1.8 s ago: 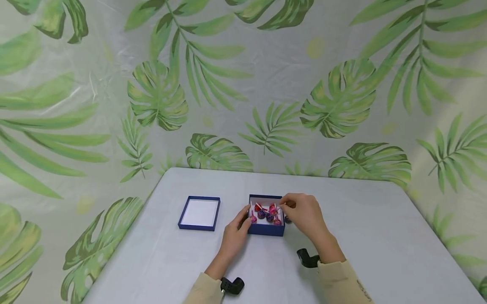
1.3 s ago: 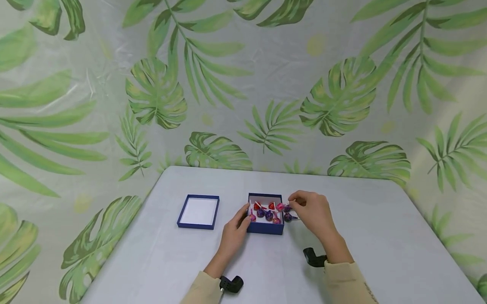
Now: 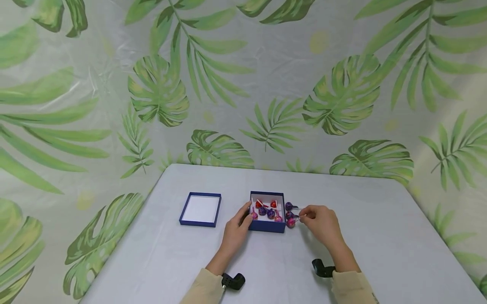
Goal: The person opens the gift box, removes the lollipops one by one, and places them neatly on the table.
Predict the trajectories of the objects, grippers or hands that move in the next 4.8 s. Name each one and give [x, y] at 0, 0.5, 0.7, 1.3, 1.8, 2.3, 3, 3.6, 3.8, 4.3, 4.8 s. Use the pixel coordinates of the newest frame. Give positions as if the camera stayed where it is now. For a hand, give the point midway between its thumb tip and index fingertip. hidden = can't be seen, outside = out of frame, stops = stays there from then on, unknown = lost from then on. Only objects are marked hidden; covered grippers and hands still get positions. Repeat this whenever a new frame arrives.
right hand: [303, 216] [306, 223] [307, 224] [306, 226] [307, 226] [312, 221] [302, 211] [280, 204] [272, 202] [264, 204] [261, 204]

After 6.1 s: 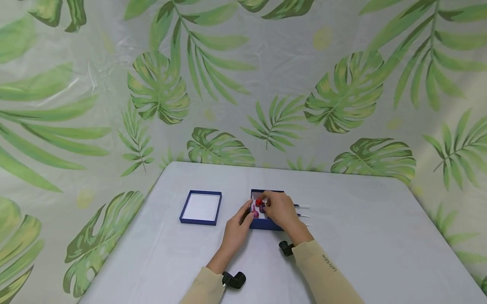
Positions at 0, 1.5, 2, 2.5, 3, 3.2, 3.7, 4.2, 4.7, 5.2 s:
purple lollipop: hidden [261, 211] [264, 207] [269, 204] [277, 206] [280, 207] [282, 212] [290, 217] [292, 226] [291, 232]
right hand: [265, 202] [272, 205] [275, 201] [282, 198] [290, 200] [292, 202] [297, 207] [305, 212] [307, 220] [305, 226]

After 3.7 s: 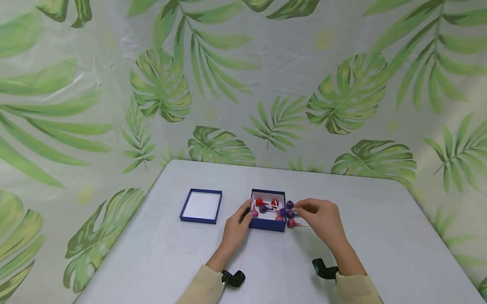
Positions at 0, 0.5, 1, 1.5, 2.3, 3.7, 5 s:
purple lollipop: [282, 212] [291, 217] [292, 226] [291, 232] stops
right hand: [297, 207] [305, 213] [307, 220] [305, 227] [307, 235] [309, 234] [290, 205]

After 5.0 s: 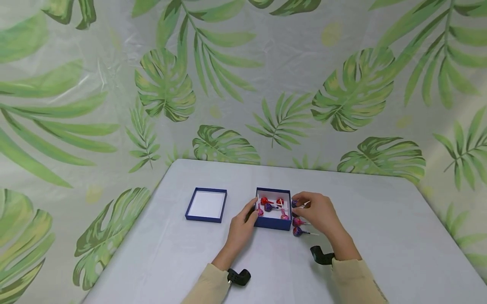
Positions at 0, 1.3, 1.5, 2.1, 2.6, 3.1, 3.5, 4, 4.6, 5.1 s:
red lollipop: [264, 200] [264, 200] [264, 200] [268, 202] [271, 197] [274, 196] [276, 201] [284, 206] [290, 214] [293, 218]
right hand: [295, 204] [280, 205] [281, 205] [280, 195] [284, 190] [288, 189] [291, 193] [300, 199] [308, 208] [312, 214]

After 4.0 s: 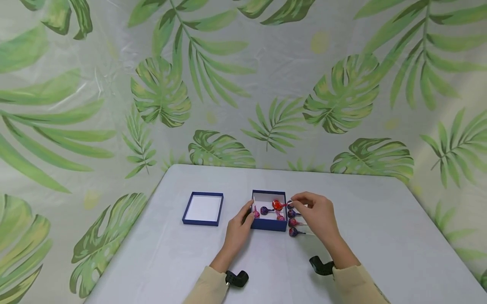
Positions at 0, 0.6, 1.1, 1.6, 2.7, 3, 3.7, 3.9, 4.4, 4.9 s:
red lollipop: [279, 206] [285, 213] [287, 218] [291, 226] [293, 243] stops
right hand: [294, 199] [303, 208] [307, 213] [311, 220] [312, 237] [314, 243] stops

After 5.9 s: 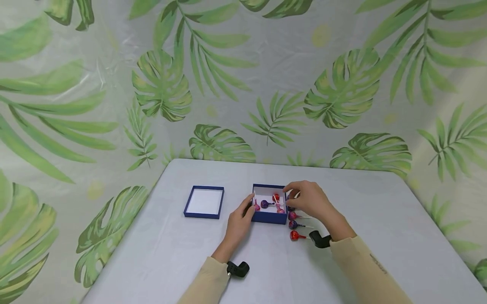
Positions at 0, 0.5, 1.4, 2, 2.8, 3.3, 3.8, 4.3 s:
pink lollipop: [280, 211] [280, 211] [280, 211] [280, 211] [277, 211] [277, 207] [279, 204] [288, 204]
right hand: [287, 197] [277, 195] [277, 200] [278, 199] [280, 201] [284, 198] [288, 196] [300, 198]

